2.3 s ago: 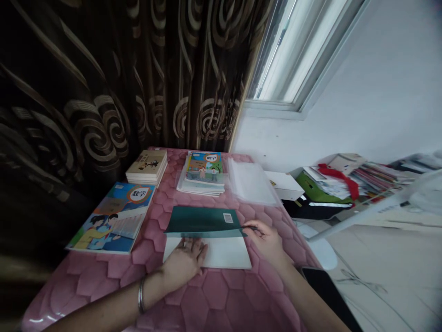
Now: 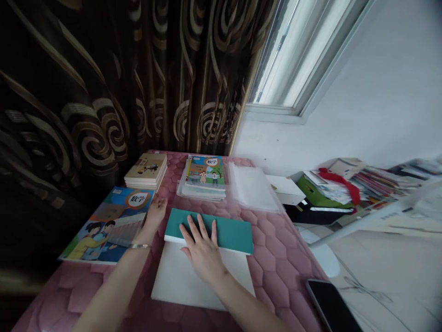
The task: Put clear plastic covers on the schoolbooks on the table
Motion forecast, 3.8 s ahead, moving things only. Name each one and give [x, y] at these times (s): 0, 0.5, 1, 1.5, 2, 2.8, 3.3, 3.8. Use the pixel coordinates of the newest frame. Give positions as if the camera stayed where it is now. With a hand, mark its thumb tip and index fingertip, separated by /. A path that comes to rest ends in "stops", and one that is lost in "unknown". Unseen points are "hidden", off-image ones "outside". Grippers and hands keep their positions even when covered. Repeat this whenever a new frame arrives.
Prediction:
right hand: [185, 245]/[180, 226] [187, 238]/[180, 221] [185, 245]/[177, 230] [184, 244]/[177, 229] [183, 247]/[176, 229] [230, 214]/[234, 206] [237, 213]/[243, 202] [241, 217]/[243, 207]

